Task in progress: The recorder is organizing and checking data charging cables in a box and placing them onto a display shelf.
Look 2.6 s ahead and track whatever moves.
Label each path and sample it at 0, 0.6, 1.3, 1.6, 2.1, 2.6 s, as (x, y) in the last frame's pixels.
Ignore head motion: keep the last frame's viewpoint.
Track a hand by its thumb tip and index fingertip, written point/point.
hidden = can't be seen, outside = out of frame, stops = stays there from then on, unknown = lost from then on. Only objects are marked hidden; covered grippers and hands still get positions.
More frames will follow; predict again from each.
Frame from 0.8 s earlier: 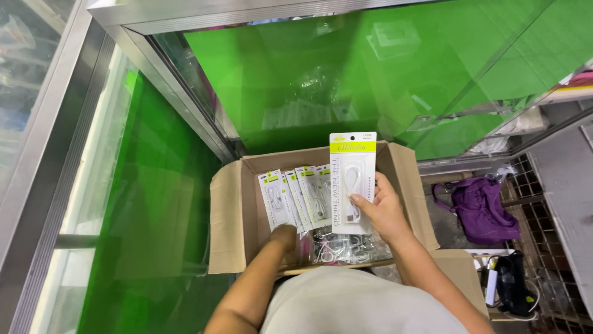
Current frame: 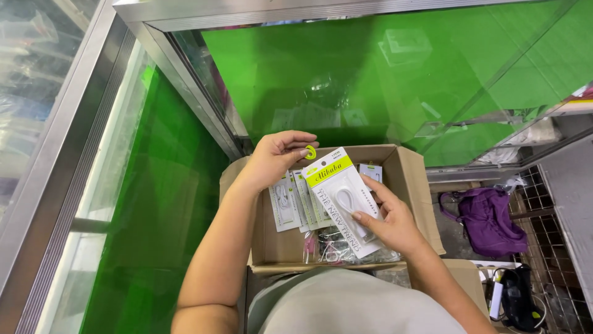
white charging cable in white and yellow blister pack: (345, 202) (346, 200) (343, 200) (343, 199) (352, 158) outside
small yellow plastic hanging ring: (310, 152) (321, 151) (320, 152) (322, 155) (351, 96) outside
left hand: (307, 151)/(314, 137) (317, 149)/(324, 137) (317, 153)/(324, 142) (321, 155)/(328, 145) (345, 212)/(336, 162) (148, 41)/outside
right hand: (354, 215)/(360, 177) (356, 212)/(363, 174) (353, 213)/(362, 174) (353, 212)/(361, 174) (356, 173)/(372, 137) (306, 194)/(304, 160)

